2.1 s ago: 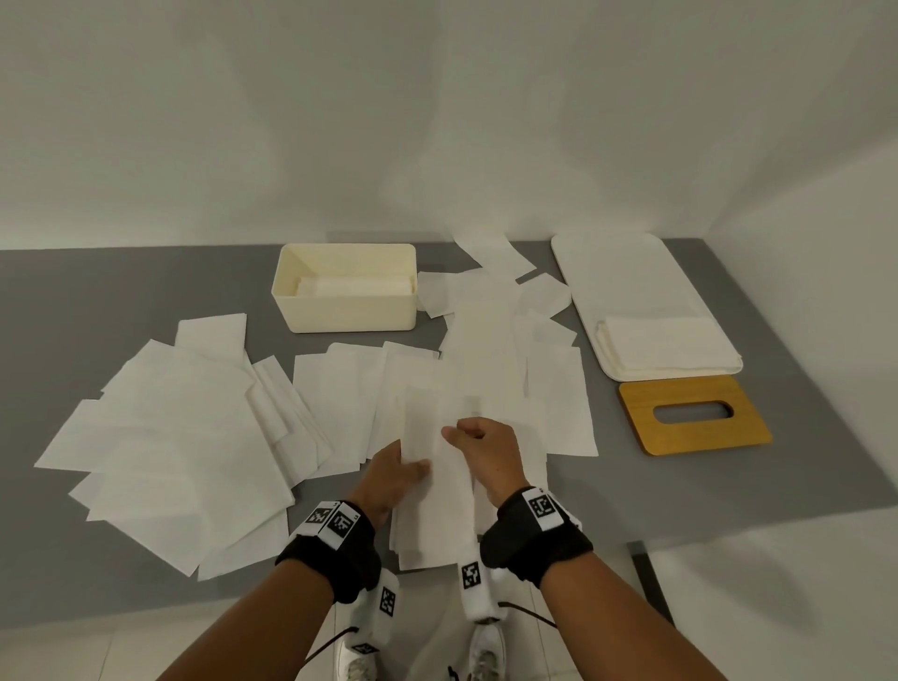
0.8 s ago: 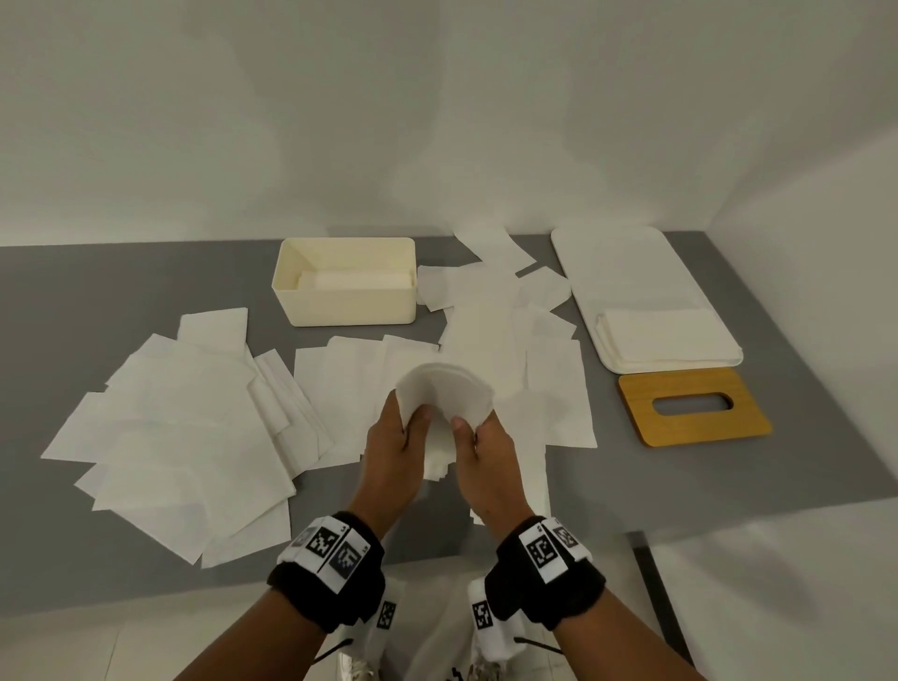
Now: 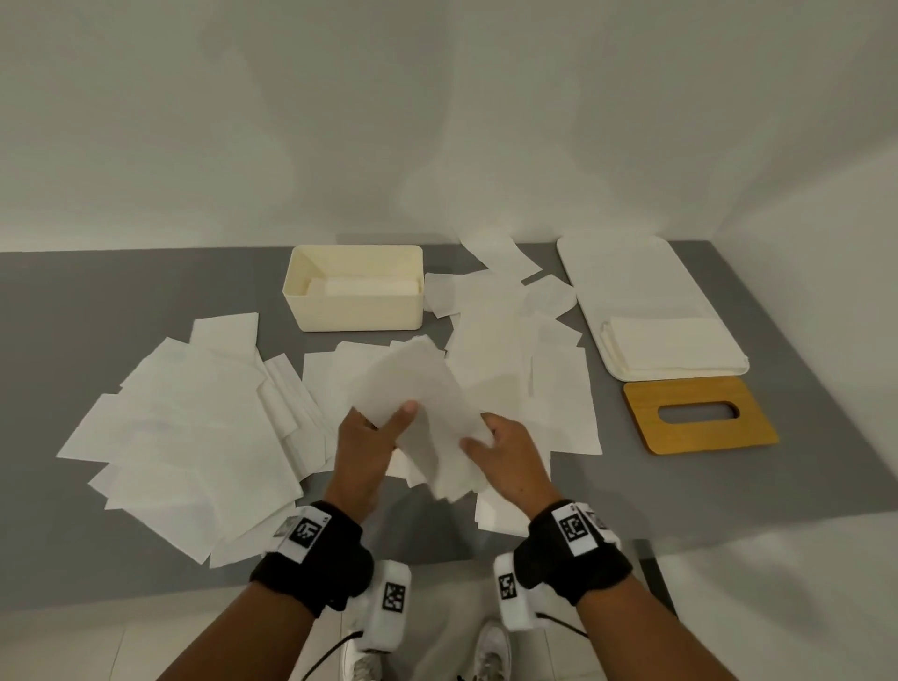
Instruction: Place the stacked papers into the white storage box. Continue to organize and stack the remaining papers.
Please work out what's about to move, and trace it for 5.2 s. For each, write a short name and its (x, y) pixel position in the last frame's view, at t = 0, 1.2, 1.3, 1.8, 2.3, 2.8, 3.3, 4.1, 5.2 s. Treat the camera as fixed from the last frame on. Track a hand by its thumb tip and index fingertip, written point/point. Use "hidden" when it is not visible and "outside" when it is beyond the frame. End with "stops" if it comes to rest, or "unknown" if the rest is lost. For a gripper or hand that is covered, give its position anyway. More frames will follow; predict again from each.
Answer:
stack of white papers: (425, 411) (454, 408) (453, 418) (454, 425) (443, 412) (365, 276) (366, 280) stops
stack of white papers: hidden hidden hidden hidden hidden hidden hidden (517, 468) (459, 461)
left hand: (417, 404)/(403, 391) (411, 417)/(396, 402) (410, 424)/(387, 398) (408, 428)/(390, 391) (379, 397)/(373, 388) (303, 265)/(291, 254) (310, 263)/(315, 241) (480, 411)/(470, 398) (455, 439)/(455, 436)
right hand: (466, 435)/(459, 421) (512, 419)/(507, 406) (516, 428)/(514, 403) (509, 432)/(503, 407) (502, 400)/(501, 394) (423, 267)/(418, 261) (414, 263)/(410, 244) (577, 419)/(601, 428) (533, 443)/(553, 454)

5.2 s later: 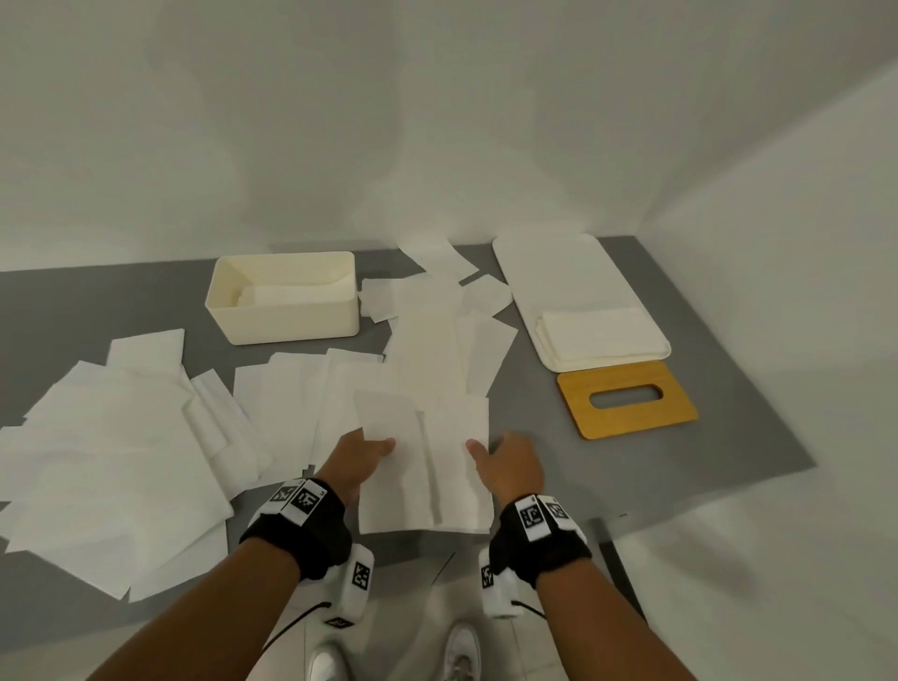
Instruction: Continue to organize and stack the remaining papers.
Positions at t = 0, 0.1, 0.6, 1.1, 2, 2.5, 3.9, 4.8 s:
stack of white papers: (397, 463) (387, 468) (388, 467) (399, 469) (393, 476) (396, 474) (340, 465) (361, 456)
left hand: (392, 442)/(394, 439) (386, 449)/(388, 447) (379, 458)/(390, 447) (370, 426)/(399, 442) (388, 443)/(395, 450) (368, 431)/(389, 443) (319, 441)/(334, 443) (329, 430)/(345, 439)
right hand: (470, 439)/(492, 449) (464, 447)/(489, 444) (488, 447)/(489, 445) (412, 456)/(408, 436) (473, 456)/(482, 468) (418, 451)/(428, 442) (412, 384)/(423, 391) (407, 435)/(404, 420)

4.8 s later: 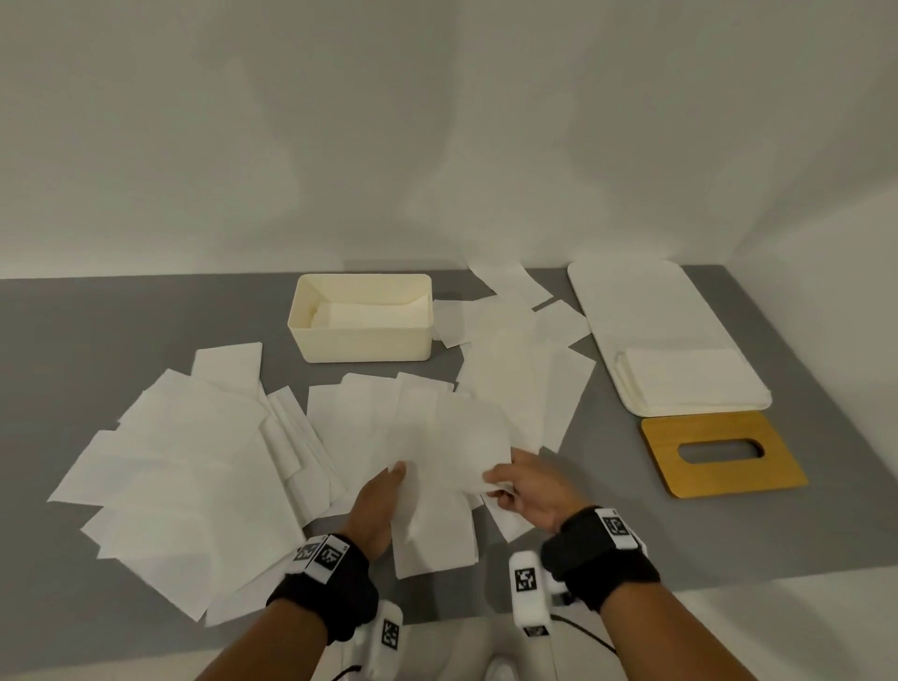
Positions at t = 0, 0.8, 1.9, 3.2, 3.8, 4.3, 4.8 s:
stack of white papers: (434, 494) (423, 512) (437, 486) (423, 507) (430, 510) (446, 500) (468, 486)
left hand: (402, 464)/(416, 472) (407, 481)/(412, 476) (401, 453)/(430, 471) (412, 478)/(418, 482) (415, 477)/(420, 480) (411, 452)/(454, 464) (457, 460)/(466, 448)
right hand: (483, 477)/(480, 461) (524, 428)/(534, 434) (432, 528)/(429, 540) (493, 389)/(503, 385) (514, 391)/(519, 390) (454, 455)/(457, 452) (490, 462)/(485, 452)

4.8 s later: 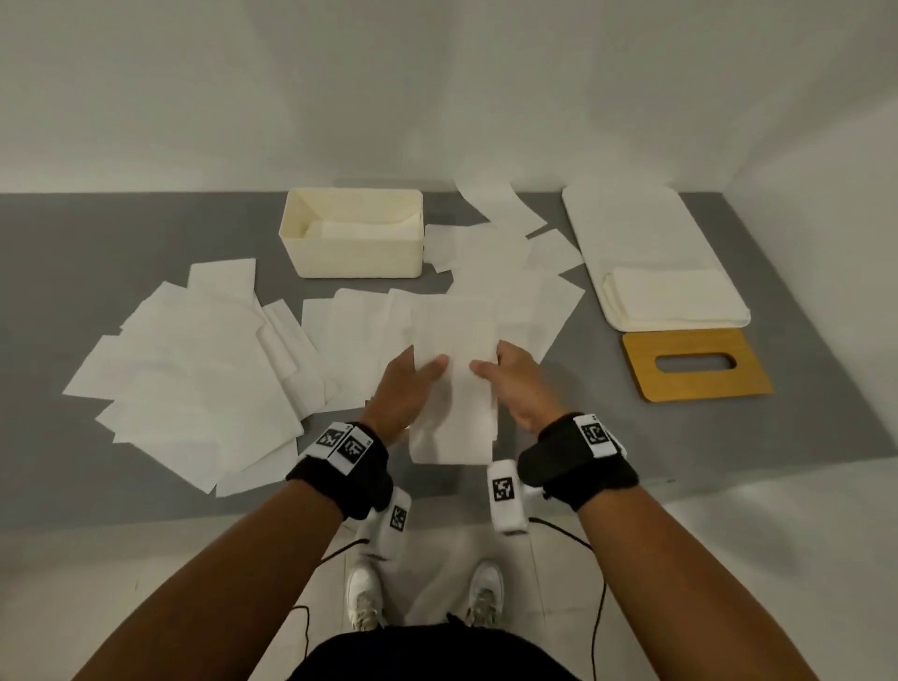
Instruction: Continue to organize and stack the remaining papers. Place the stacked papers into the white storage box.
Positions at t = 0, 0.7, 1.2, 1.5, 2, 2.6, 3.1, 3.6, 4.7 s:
stack of white papers: (453, 381) (476, 359) (456, 360) (453, 388) (462, 375) (433, 351) (343, 213) (367, 232) (363, 227)
left hand: (442, 354)/(451, 347) (464, 352)/(450, 335) (415, 361)/(404, 343) (422, 383)/(415, 372) (416, 367)/(406, 355) (377, 327)/(372, 325) (298, 208)/(291, 203) (323, 215)/(307, 189) (169, 436)/(151, 422)
right hand: (473, 359)/(470, 352) (486, 370)/(497, 346) (510, 365)/(499, 366) (512, 391)/(496, 388) (518, 376)/(512, 358) (500, 349)/(502, 340) (538, 403)/(536, 393) (517, 411)/(515, 400) (260, 394)/(282, 394)

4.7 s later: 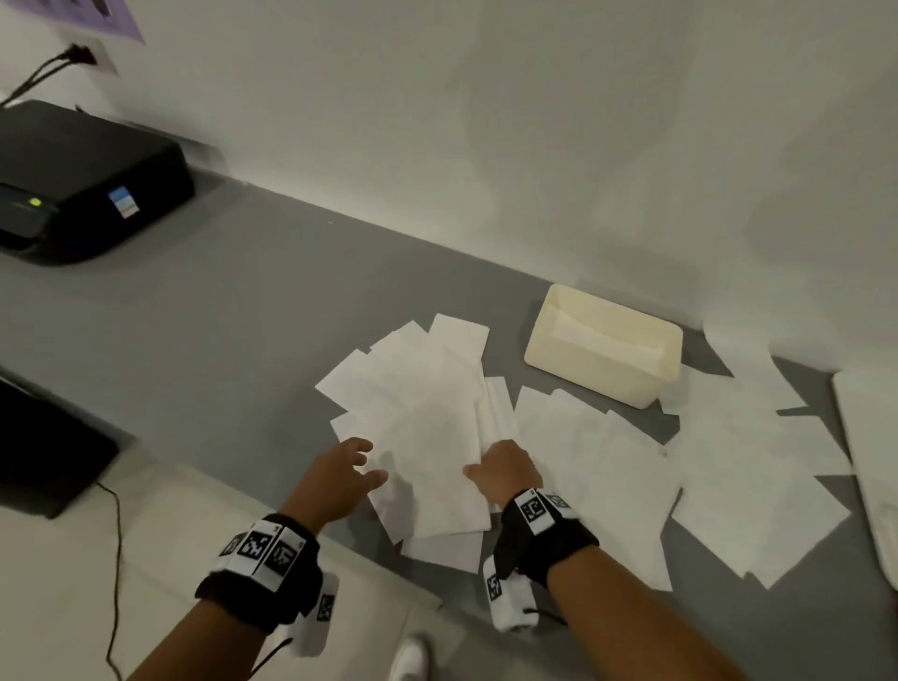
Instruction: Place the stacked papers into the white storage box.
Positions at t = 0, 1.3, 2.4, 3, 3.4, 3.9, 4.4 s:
stack of white papers: (442, 470) (444, 494) (401, 482) (400, 474) (409, 468) (416, 479) (373, 479)
left hand: (386, 474)/(371, 449) (427, 457)/(437, 455) (383, 469)/(388, 468) (378, 459)/(388, 454) (361, 433)/(393, 443) (375, 448)/(399, 455) (344, 454)/(358, 456)
right hand: (465, 468)/(481, 476) (492, 416)/(502, 409) (447, 383)/(468, 367) (454, 391)/(456, 383) (428, 481)/(425, 471) (431, 438)/(434, 445) (437, 407)/(459, 413)

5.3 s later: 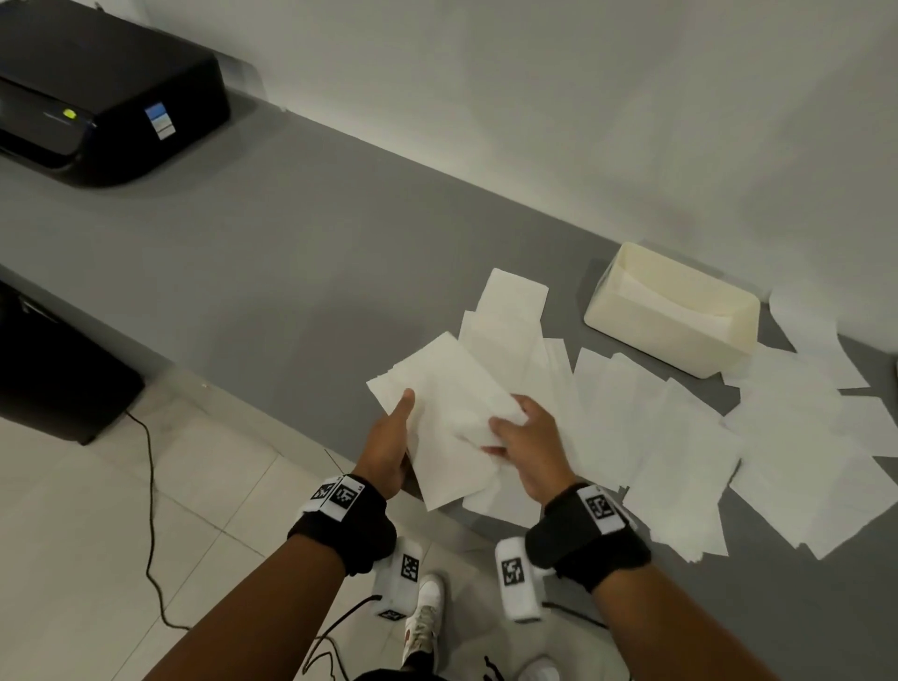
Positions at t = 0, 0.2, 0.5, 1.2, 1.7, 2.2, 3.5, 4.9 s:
stack of white papers: (442, 421) (438, 425) (406, 417) (402, 434) (429, 425) (410, 434) (397, 432) (391, 428)
left hand: (413, 391)/(431, 402) (428, 405)/(431, 406) (394, 407)/(397, 404) (390, 423)/(395, 416) (419, 397)/(428, 402) (397, 415)/(400, 413) (385, 406)/(390, 402) (378, 404)/(386, 398)
right hand: (492, 417)/(496, 397) (466, 431)/(469, 422) (516, 396)/(524, 413) (486, 392)/(491, 385) (431, 406)/(436, 401) (496, 383)/(513, 394) (465, 409)/(489, 404) (486, 388)/(518, 389)

